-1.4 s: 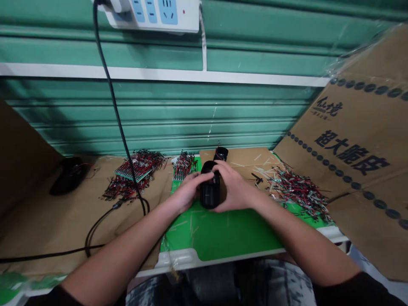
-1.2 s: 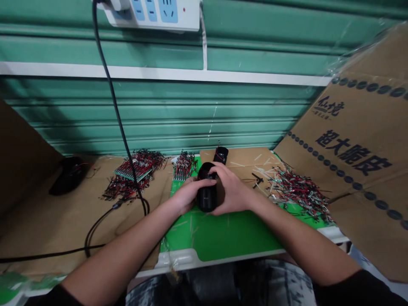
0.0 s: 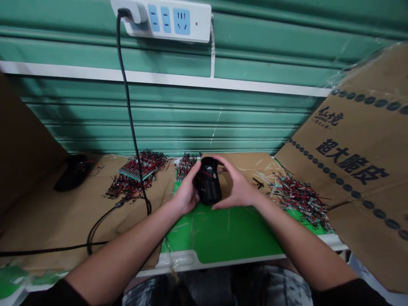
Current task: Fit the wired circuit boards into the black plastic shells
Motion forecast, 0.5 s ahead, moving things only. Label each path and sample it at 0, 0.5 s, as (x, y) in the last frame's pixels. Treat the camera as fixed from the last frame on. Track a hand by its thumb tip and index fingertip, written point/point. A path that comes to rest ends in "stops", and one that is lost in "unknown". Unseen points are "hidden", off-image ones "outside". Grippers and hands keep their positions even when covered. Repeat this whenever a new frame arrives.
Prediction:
left hand: (201, 161)/(213, 172) (212, 180)/(214, 185)
right hand: (214, 211)/(214, 156) (213, 225)/(216, 157)

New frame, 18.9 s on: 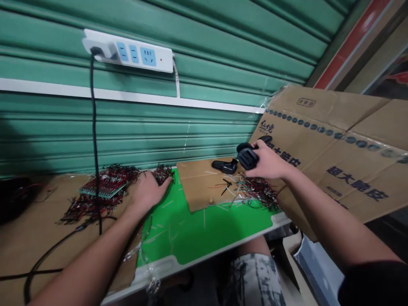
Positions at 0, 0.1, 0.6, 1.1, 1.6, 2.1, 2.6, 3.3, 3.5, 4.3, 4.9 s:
bunch of black plastic shells: (251, 154) (239, 152) (237, 160) (237, 162) (236, 161) (234, 162) stops
black plastic shell: hidden hidden hidden hidden hidden (216, 162) (190, 196) (184, 197) stops
wired circuit board panel: (163, 174) (163, 174) (163, 174) (163, 174) (163, 179) (168, 178) (170, 174) (181, 172) (181, 173) (163, 172) (159, 172)
left hand: (169, 177)/(152, 176) (170, 178)/(152, 177) (165, 184)/(151, 180) (170, 187)/(152, 180) (169, 190)/(157, 179) (177, 186)/(163, 177) (177, 182)/(168, 176) (186, 184)/(184, 180) (188, 184)/(180, 190) (173, 176)/(170, 177) (169, 175)/(166, 175)
right hand: (245, 173)/(250, 166) (237, 167)/(240, 160) (235, 166)/(236, 163) (236, 169)/(233, 161) (238, 171)/(237, 158) (216, 172)/(222, 163) (195, 210)/(190, 199) (186, 183)/(191, 188) (187, 182)/(193, 187) (193, 177)/(198, 183) (196, 177)/(202, 182)

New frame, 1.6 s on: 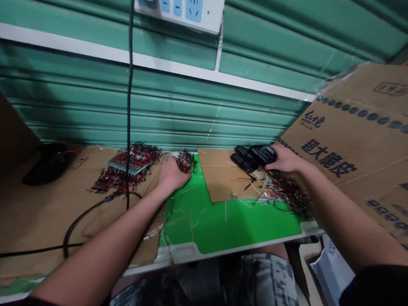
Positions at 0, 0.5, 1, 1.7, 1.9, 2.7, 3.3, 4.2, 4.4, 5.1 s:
black plastic shell: hidden (256, 151) (224, 186) stops
wired circuit board panel: (186, 162) (191, 162) (196, 158) (211, 157) (210, 158) (193, 154) (190, 153) (184, 150) (182, 149) (185, 157)
wired circuit board section: hidden hidden hidden hidden hidden (218, 163) (220, 163) (221, 162) (222, 160) (222, 154)
left hand: (191, 174)/(179, 161) (199, 171)/(185, 160) (201, 167)/(191, 160) (214, 171)/(210, 167) (215, 172)/(205, 176) (201, 160)/(195, 161) (197, 159)/(192, 159) (191, 156)/(185, 156) (190, 161)/(185, 163) (203, 164)/(199, 159)
right hand: (265, 166)/(265, 151) (246, 163)/(253, 154) (219, 200)/(214, 187) (212, 170)/(217, 176) (213, 169)/(219, 175) (221, 165)/(225, 171) (224, 165)/(229, 172) (226, 163)/(229, 170) (226, 160)/(228, 167) (216, 166)/(219, 166)

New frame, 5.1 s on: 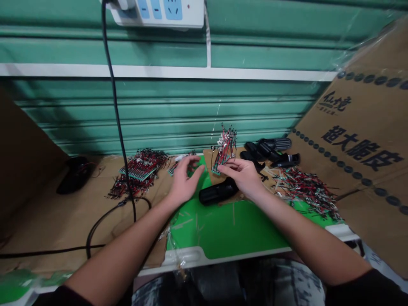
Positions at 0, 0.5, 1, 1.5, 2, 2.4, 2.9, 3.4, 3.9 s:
wired circuit board section: (223, 155) (220, 162) (219, 164) (218, 164) (208, 165) (209, 165) (198, 156) (208, 161) (189, 153)
narrow wired circuit board strip: hidden hidden hidden hidden (226, 162) (223, 157) (216, 160) (217, 162) (216, 164)
left hand: (204, 166)/(201, 161) (215, 172)/(213, 170) (213, 173)/(212, 179) (215, 171)/(211, 180) (206, 166)/(206, 171) (210, 165)/(207, 168) (200, 159)/(198, 162) (208, 164)/(206, 167) (193, 155)/(188, 159)
right hand: (217, 168)/(221, 167) (218, 166)/(217, 166) (214, 172)/(218, 179) (214, 173)/(226, 183) (216, 173)/(225, 172) (220, 167)/(221, 171) (219, 168)/(217, 167) (216, 173)/(212, 175) (222, 169)/(217, 169)

